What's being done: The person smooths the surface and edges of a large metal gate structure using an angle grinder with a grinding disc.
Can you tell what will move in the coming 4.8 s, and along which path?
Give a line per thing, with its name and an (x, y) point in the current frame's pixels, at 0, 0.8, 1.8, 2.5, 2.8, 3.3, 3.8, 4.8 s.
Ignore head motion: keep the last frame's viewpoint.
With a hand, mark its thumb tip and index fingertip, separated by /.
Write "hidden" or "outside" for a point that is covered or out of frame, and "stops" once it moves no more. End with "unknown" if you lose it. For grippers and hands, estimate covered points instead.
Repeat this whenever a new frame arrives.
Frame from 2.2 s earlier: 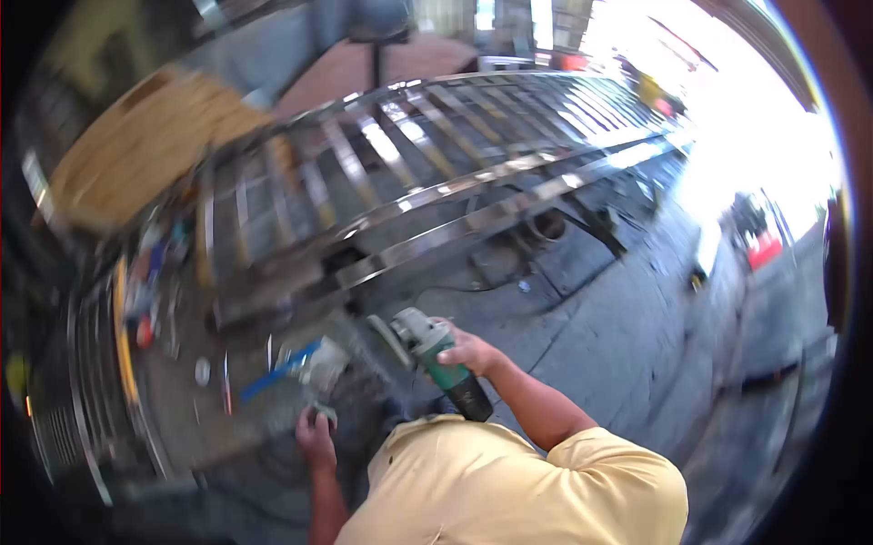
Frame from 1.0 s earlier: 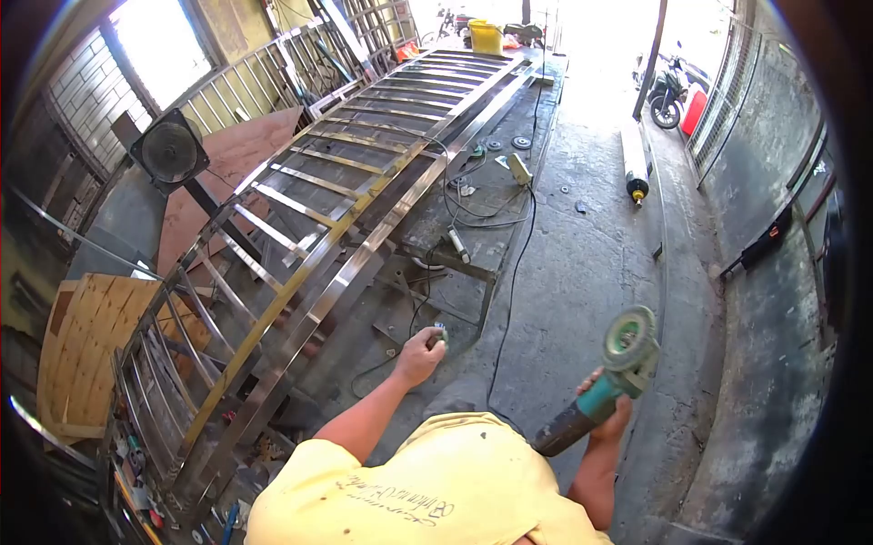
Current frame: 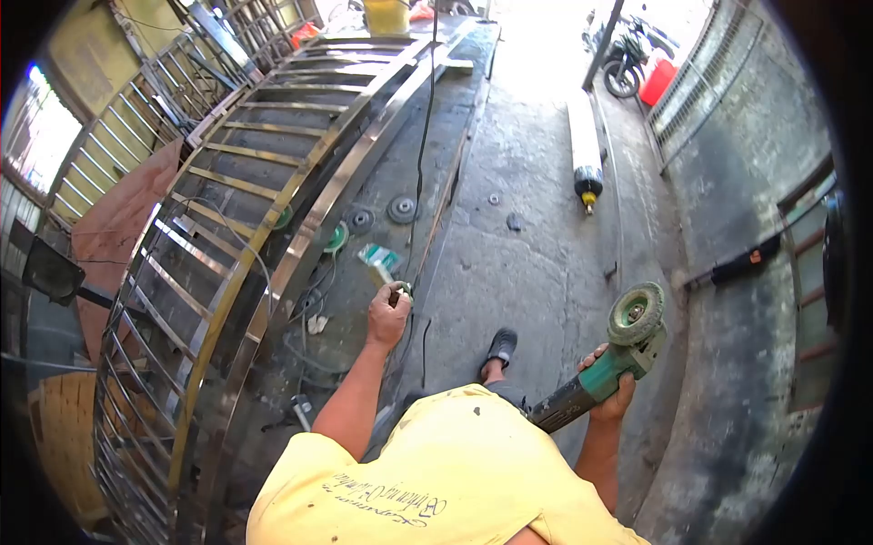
green angle grinder: (607, 368) (594, 127) (446, 34) (407, 54) (401, 50) (396, 63) (379, 78) (374, 74)
small green polishing compound block: (400, 292) (450, 171) hidden hidden hidden hidden hidden hidden
left hand: (405, 294)/(403, 285) (454, 171)/(446, 166) (432, 107)/(420, 106) (439, 62)/(415, 67) (432, 61)/(398, 55) (428, 62)/(390, 62) (407, 76)/(369, 81) (400, 67)/(365, 79)
right hand: (631, 376)/(608, 346) (606, 121)/(588, 121) (446, 30)/(435, 32) (411, 44)/(404, 60) (413, 43)/(399, 56) (415, 56)/(401, 80) (393, 66)/(386, 93) (384, 68)/(381, 90)

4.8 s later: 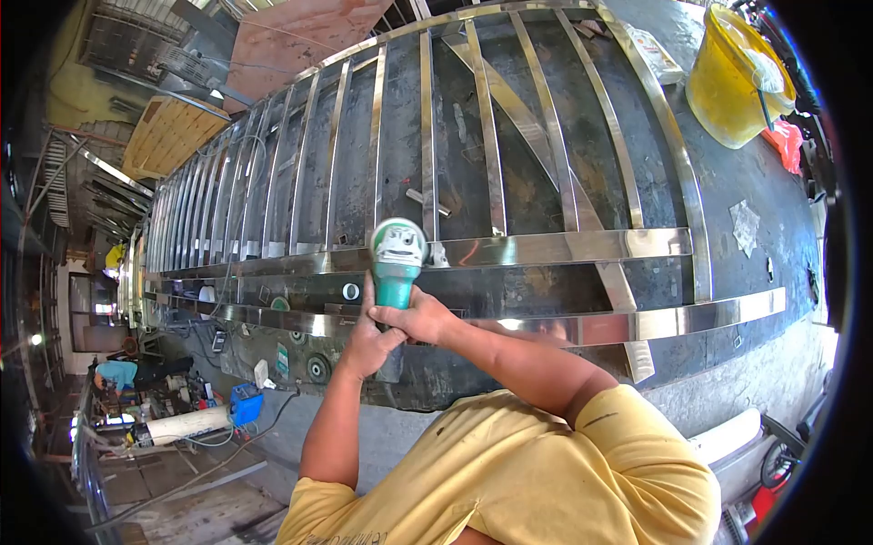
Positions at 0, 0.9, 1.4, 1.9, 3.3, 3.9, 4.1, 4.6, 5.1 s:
green angle grinder: (396, 275) (468, 278) (455, 275) (482, 266) (604, 265) (635, 261) (635, 263) (652, 261) (675, 268)
left hand: (410, 329)/(368, 272) (479, 336)/(439, 268) (467, 332)/(423, 269) (491, 325)/(448, 255) (602, 325)/(582, 239) (628, 320)/(619, 234) (632, 324)/(621, 236) (649, 321)/(634, 234) (664, 322)/(667, 237)
right hand: (374, 310)/(394, 297) (442, 312)/(456, 301) (432, 312)/(446, 300) (456, 301)/(466, 289) (589, 288)/(574, 275) (620, 283)/(602, 269) (618, 284)/(603, 263) (641, 285)/(620, 263) (663, 287)/(644, 268)

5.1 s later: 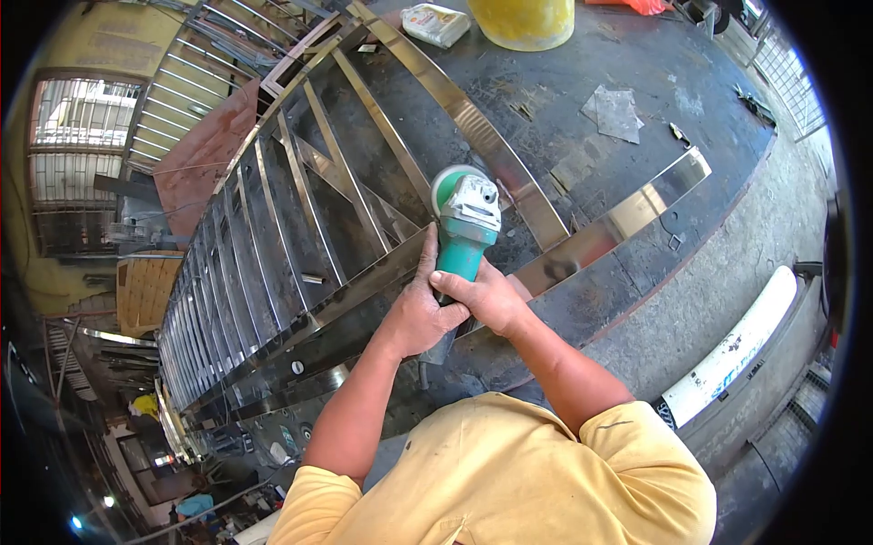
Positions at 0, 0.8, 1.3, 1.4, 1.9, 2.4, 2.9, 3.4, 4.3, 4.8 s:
green angle grinder: (462, 243) (383, 302) (385, 304) (364, 317) (303, 360) (359, 305) (433, 261) (322, 339) (268, 367) (271, 359)
left hand: (466, 306)/(425, 223) (398, 362)/(353, 300) (395, 367)/(349, 300) (375, 376)/(329, 317) (325, 397)/(286, 361) (375, 357)/(327, 303) (438, 326)/(399, 248) (334, 386)/(303, 331) (284, 395)/(256, 359) (285, 391)/(256, 353)
right hand: (436, 277)/(446, 256) (365, 342)/(381, 322) (373, 341)/(385, 330) (358, 354)/(373, 342) (293, 392)/(316, 370) (342, 344)/(361, 324) (421, 289)/(430, 283) (320, 361)/(333, 355) (258, 386)/(275, 378) (261, 381)/(279, 371)

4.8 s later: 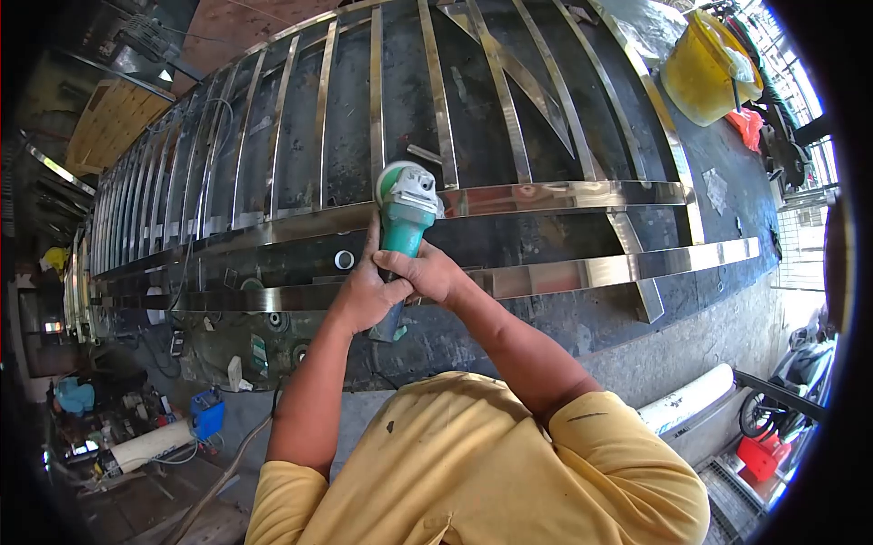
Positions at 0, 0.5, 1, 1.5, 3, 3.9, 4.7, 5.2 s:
green angle grinder: (404, 226) (487, 218) (519, 225) (510, 286) (374, 347) (467, 290) (704, 252) (685, 208)
small green polishing compound block: hidden hidden hidden (401, 326) (331, 301) (457, 381) (394, 358) (418, 350)
left hand: (414, 281)/(371, 208) (488, 272)/(457, 190) (516, 293)/(488, 211) (417, 357)/(403, 336) (316, 336)/(309, 323) (443, 384)/(450, 370) (396, 376)/(390, 358) (421, 361)/(419, 349)
right hand: (379, 253)/(383, 250) (463, 237)/(458, 236) (507, 239)/(497, 242) (529, 272)/(508, 242) (351, 374)/(380, 288) (517, 288)/(447, 234) (710, 221)/(738, 220) (669, 198)/(708, 185)

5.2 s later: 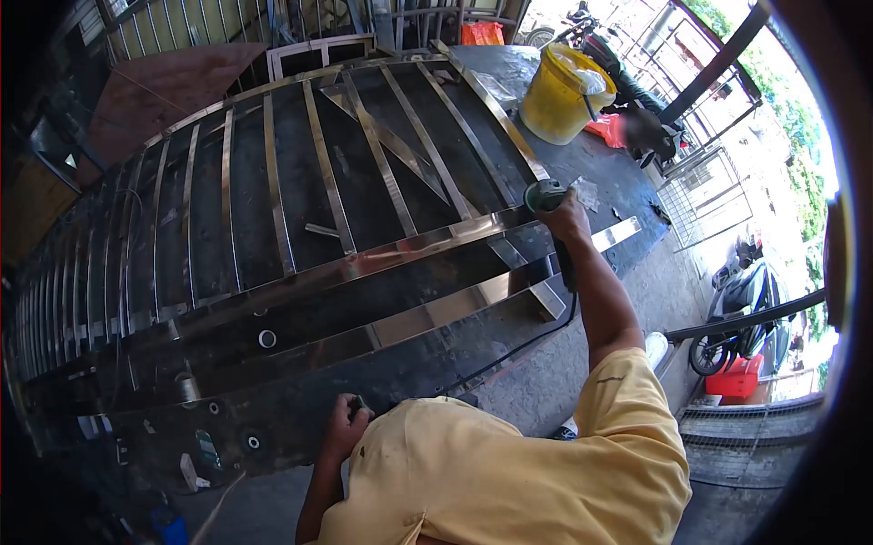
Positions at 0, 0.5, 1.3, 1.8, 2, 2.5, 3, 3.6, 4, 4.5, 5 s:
green angle grinder: (554, 215) (535, 203) (537, 203) (538, 203) (531, 206) (533, 204) (530, 204) (450, 263) (360, 342) (373, 354) (377, 345)
small green polishing compound block: (356, 405) (356, 407) (326, 403) (324, 403) (324, 403) (321, 403) (321, 402) (336, 394) (278, 358) (305, 345) (314, 341)
left hand: (363, 409)/(358, 400) (362, 411)/(357, 404) (332, 405)/(331, 400) (330, 404)/(329, 400) (330, 403)/(330, 399) (328, 402)/(328, 399) (328, 401)/(329, 398) (340, 399)/(339, 391) (284, 369)/(272, 354) (314, 356)/(302, 346) (322, 348)/(306, 335)
right hand: (538, 212)/(570, 190) (524, 211)/(551, 185) unknown

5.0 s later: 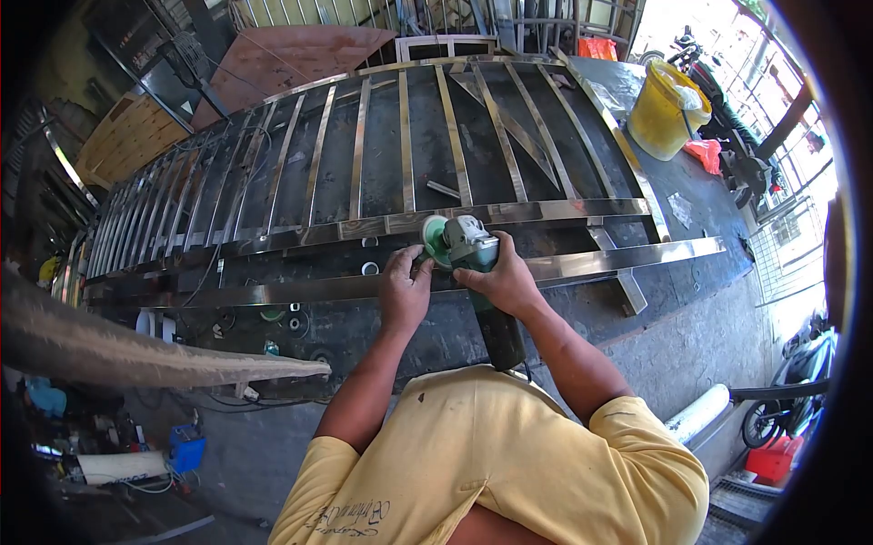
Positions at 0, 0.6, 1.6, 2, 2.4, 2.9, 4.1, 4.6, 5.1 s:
green angle grinder: (480, 270) (499, 265) (577, 251) (570, 221) (447, 203) (503, 197) (405, 189) (373, 214) (404, 199)
small green polishing compound block: (426, 255) (418, 278) (371, 351) (357, 349) (358, 349) (357, 372) (221, 366) (226, 342) (175, 343)
left hand: (431, 262)/(419, 248) (423, 286)/(415, 272) (375, 352)/(366, 344) (362, 351)/(351, 343) (363, 352)/(352, 345) (359, 375)/(349, 366) (223, 364)/(217, 358) (230, 346)/(234, 339) (169, 344)/(185, 335)
right hand: (457, 276)/(498, 236) (493, 256)/(490, 241) (566, 242)/(590, 227) (553, 219)/(588, 194) (452, 227)/(464, 178) (504, 218)/(520, 170) (399, 205)/(414, 179) (373, 228)/(389, 208) (402, 216)/(421, 190)

